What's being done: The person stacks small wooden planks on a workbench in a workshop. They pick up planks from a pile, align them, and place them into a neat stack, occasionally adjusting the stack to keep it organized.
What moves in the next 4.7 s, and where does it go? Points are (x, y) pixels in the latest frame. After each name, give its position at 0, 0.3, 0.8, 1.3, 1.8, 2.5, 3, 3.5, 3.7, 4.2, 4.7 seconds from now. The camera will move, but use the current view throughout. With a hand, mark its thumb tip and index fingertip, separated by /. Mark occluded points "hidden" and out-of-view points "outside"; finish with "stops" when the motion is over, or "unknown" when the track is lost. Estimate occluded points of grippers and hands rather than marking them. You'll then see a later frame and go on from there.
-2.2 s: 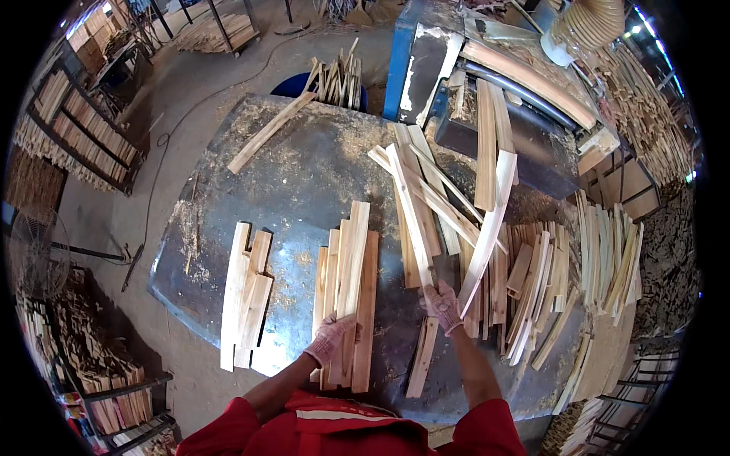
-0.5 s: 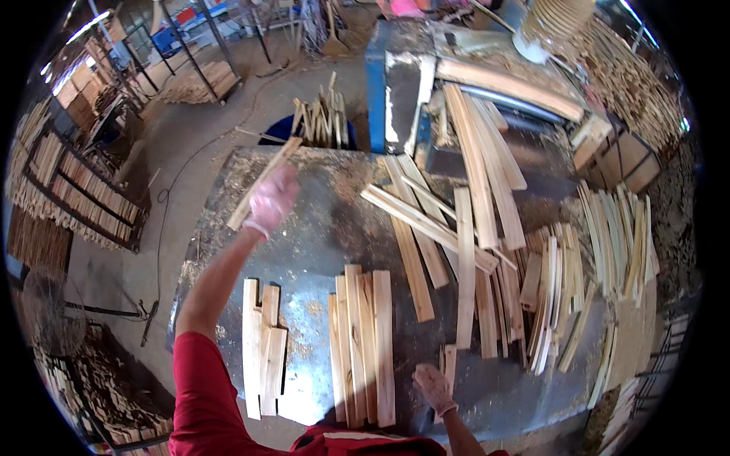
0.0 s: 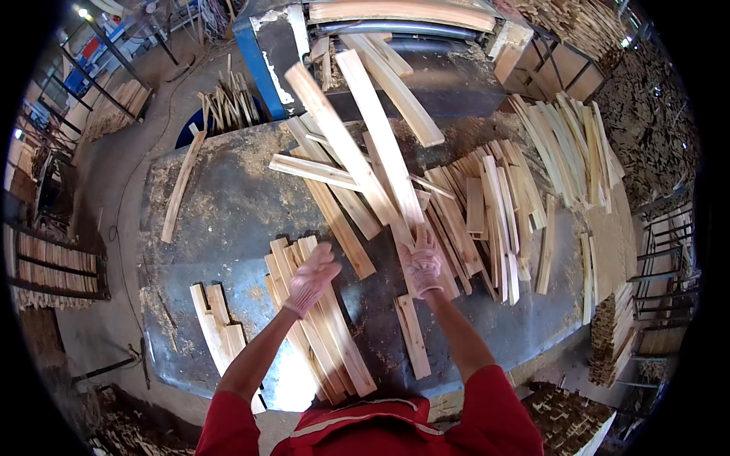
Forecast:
light wooden plank: (348, 154) (339, 144) (334, 195) (361, 319) (338, 301) (336, 316) (336, 316) hidden hidden hidden hidden
tan wooden plank: (335, 217) (335, 218) (317, 221) (301, 309) (277, 331) (233, 344) (222, 346) (225, 357) stops
brown wooden plank: (340, 186) (340, 186) (340, 186) (340, 186) (340, 186) (330, 209) (335, 240) (329, 295) (321, 293) (319, 298) (309, 301)
long light wooden plank: hidden hidden hidden hidden hidden hidden hidden (341, 197) (338, 194) (344, 192) (351, 296)
left hand: (333, 265)/(327, 248) (355, 207)/(340, 198) (319, 242)/(319, 235) (309, 336)/(320, 326) (298, 372)/(300, 361) (254, 382)/(252, 387) (228, 374)/(212, 370) (334, 310)/(348, 305) (321, 317)/(334, 310) (321, 329)/(320, 320) (313, 333)/(311, 321)
right hand: (402, 244)/(421, 224) (401, 224)/(417, 206) (390, 233)/(399, 225) (387, 342)/(379, 341) (357, 352)/(378, 320) (350, 272)/(356, 246) (367, 273)/(359, 263) (389, 287)/(387, 279) (374, 269)/(388, 240) (391, 252)/(395, 243) (401, 347)/(404, 351)

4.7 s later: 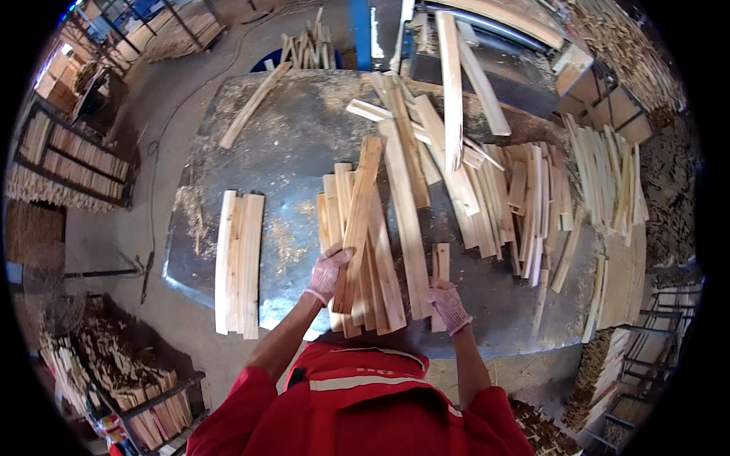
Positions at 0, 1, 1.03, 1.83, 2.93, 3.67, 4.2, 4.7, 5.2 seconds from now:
brown wooden plank: (357, 225) (268, 104) (268, 104) (268, 104) (268, 104) (268, 104) hidden hidden hidden
long light wooden plank: (405, 219) (377, 197) (374, 194) (343, 213) (260, 253) stops
smooth tan wooden plank: hidden (433, 134) (433, 134) (433, 134) (292, 218) (261, 122) stops
yellowish brown wooden plank: (408, 142) (408, 142) (408, 142) (408, 142) (408, 142) (407, 180) (362, 264) (351, 207) (330, 202)
whitish wooden plank: hidden hidden hidden hidden hidden (452, 118) (452, 118) (445, 121) (411, 143)
left hand: (352, 255)/(352, 245) (301, 133)/(298, 122) (318, 150)/(310, 139) (334, 223)/(350, 226) (281, 198)/(283, 199) (386, 214)/(390, 212) (330, 255)/(305, 235) (302, 269)/(298, 259) (314, 236)/(344, 240)
right hand: (429, 291)/(431, 295) (395, 277)/(388, 272) (388, 274)/(383, 270) (382, 276)/(401, 261) (382, 238)/(392, 220) (422, 229)/(409, 217) (404, 299)/(398, 298) (458, 188)/(462, 179) (422, 237)/(441, 218)

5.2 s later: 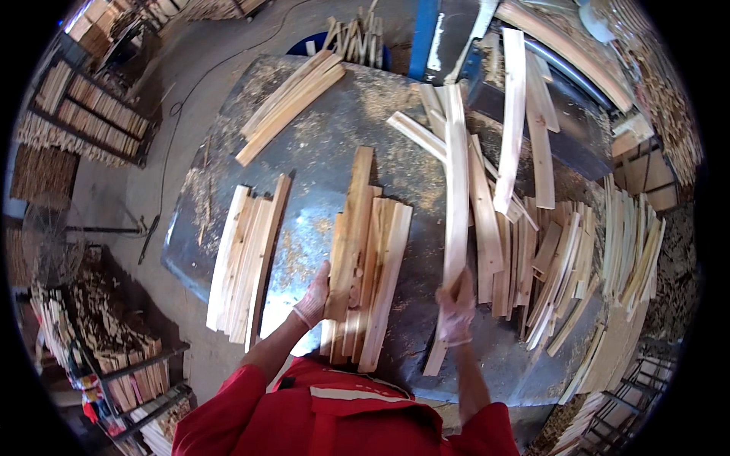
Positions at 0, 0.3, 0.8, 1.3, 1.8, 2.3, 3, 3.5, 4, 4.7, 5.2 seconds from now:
long light wooden plank: (267, 260) (267, 260) (267, 260) (267, 260) (266, 257) (269, 249) (304, 239) (325, 262) (390, 275) (413, 292) hidden
yellowish brown wooden plank: (351, 234) (349, 239) (369, 237) (359, 276) hidden hidden hidden hidden hidden hidden hidden
whitish wooden plank: (456, 192) (387, 275) (394, 298) (394, 298) hidden hidden hidden hidden hidden hidden hidden
pale wooden plank: hidden (442, 188) (443, 177) (436, 270) (410, 273) (404, 272) (404, 278) (404, 278) hidden hidden hidden
tan wooden plank: hidden (478, 205) hidden hidden hidden hidden (474, 220) (424, 306) (440, 305) (357, 267) (250, 247)
short wooden plank: (438, 345) (438, 345) (438, 345) (438, 345) (438, 345) (438, 345) (438, 345) (438, 345) (438, 345) (459, 332) (400, 334)
left hand: (327, 261)/(357, 272) (331, 266)/(358, 276) (362, 293)/(360, 292) (357, 318)/(354, 311) (260, 300)/(253, 291) (262, 290)/(269, 291) (292, 267)/(323, 260) (301, 282)/(344, 280) (381, 304)/(378, 304) (343, 284)/(348, 278) (242, 280)/(231, 272)
right hand: (440, 287)/(463, 268) (384, 309)/(401, 292) (434, 251)/(448, 237) (459, 323)/(436, 309) (401, 313)/(427, 296) (394, 311)/(414, 294) (476, 231)/(497, 215) (424, 338)/(427, 333) (443, 324)/(443, 313) (421, 333)/(446, 323) (381, 336)/(401, 319)

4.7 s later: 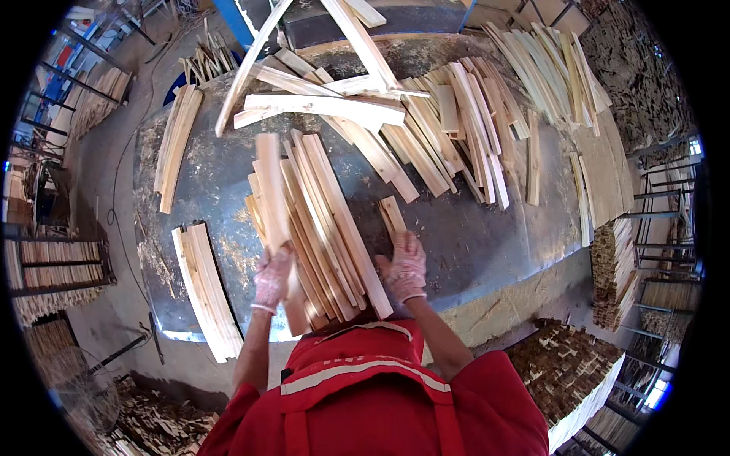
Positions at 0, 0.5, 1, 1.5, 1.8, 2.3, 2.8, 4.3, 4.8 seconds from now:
tan wooden plank: (277, 228) (209, 274) hidden hidden hidden (213, 292) (213, 292) hidden hidden
short wooden plank: (395, 226) (348, 262) (493, 219) (564, 205) (575, 186) (590, 146) hidden hidden hidden
pale knotty wooden plank: hidden hidden hidden hidden (324, 130) (367, 164) (351, 190) (190, 220) (211, 290)
light wooden plank: hidden hidden hidden hidden hidden (376, 92) (377, 147) (339, 184) (273, 182)
left hand: (283, 252)/(286, 244) (222, 307)/(212, 307) (269, 190)/(259, 179) (318, 108)/(335, 110) (352, 144)/(340, 131) (400, 148)/(398, 151) (363, 203)/(373, 199) (176, 204)/(184, 205) (282, 201)/(304, 200)
right hand: (381, 254)/(399, 232) (350, 278)/(360, 254) (472, 250)/(486, 241) (554, 227)/(556, 223) (583, 221)/(584, 215) (417, 125)/(421, 91) (423, 198)/(418, 201) (365, 237)/(372, 219) (307, 264)/(315, 237)

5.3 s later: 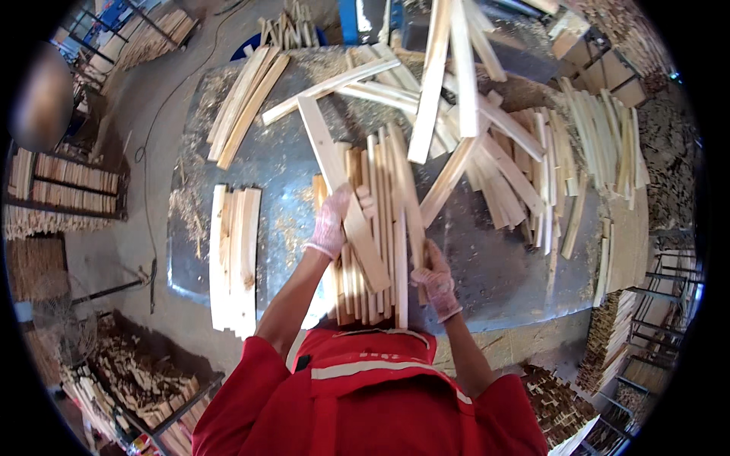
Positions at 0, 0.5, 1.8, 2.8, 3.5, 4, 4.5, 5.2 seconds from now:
light wooden plank: (343, 194) (387, 233) hidden hidden hidden hidden hidden hidden
pinkish wooden plank: (408, 207) (427, 203) (281, 205) (252, 235) (252, 235) (252, 235) (252, 235) hidden
long pale wooden plank: (331, 90) (331, 90) (331, 90) (343, 85) (404, 198) (365, 176) (330, 187) (232, 232)
pale wooden plank: hidden hidden (439, 74) (444, 90) (433, 158) (422, 224) (407, 230) (414, 230)
left hand: (351, 193)/(356, 191) (386, 265)/(383, 248) (272, 243)/(272, 234) (296, 137)/(293, 121) (403, 255)/(401, 247) (391, 241)/(396, 235) (333, 232)/(335, 215) (235, 265)/(217, 258)
right hand: (412, 270)/(427, 240) (421, 292)/(441, 261) (429, 265)/(425, 268) (478, 162)/(493, 134) (435, 245)/(448, 233) (384, 283)/(397, 256) (407, 259)/(414, 247) (473, 143)/(493, 117)

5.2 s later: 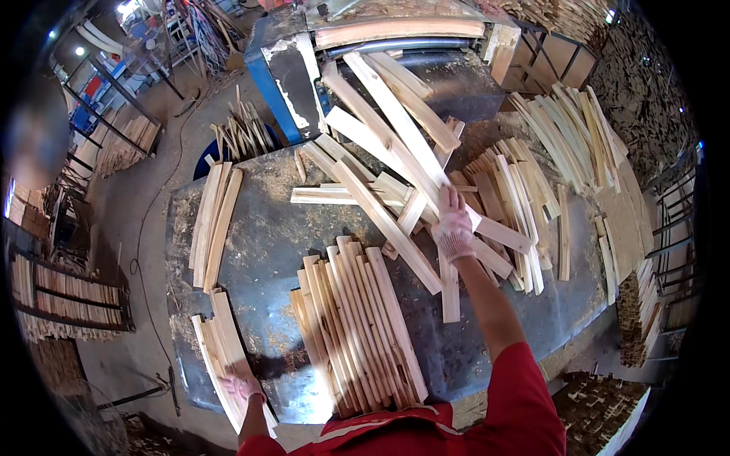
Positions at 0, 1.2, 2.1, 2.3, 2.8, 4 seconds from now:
pinkish wooden plank: (386, 139) (383, 265) (370, 332) stops
tan wooden plank: hidden hidden (385, 258) (380, 246) (450, 276) (219, 208)
left hand: (244, 377)/(226, 372) (380, 314)/(389, 315) (294, 338)/(270, 330) (282, 351)/(264, 353) (306, 334)/(279, 321) (335, 229)/(332, 213)
right hand: (436, 217)/(448, 184) (392, 325)/(404, 293) (381, 327)/(387, 309) (392, 287)/(402, 259) (525, 297)/(513, 275) (435, 342)/(454, 312)

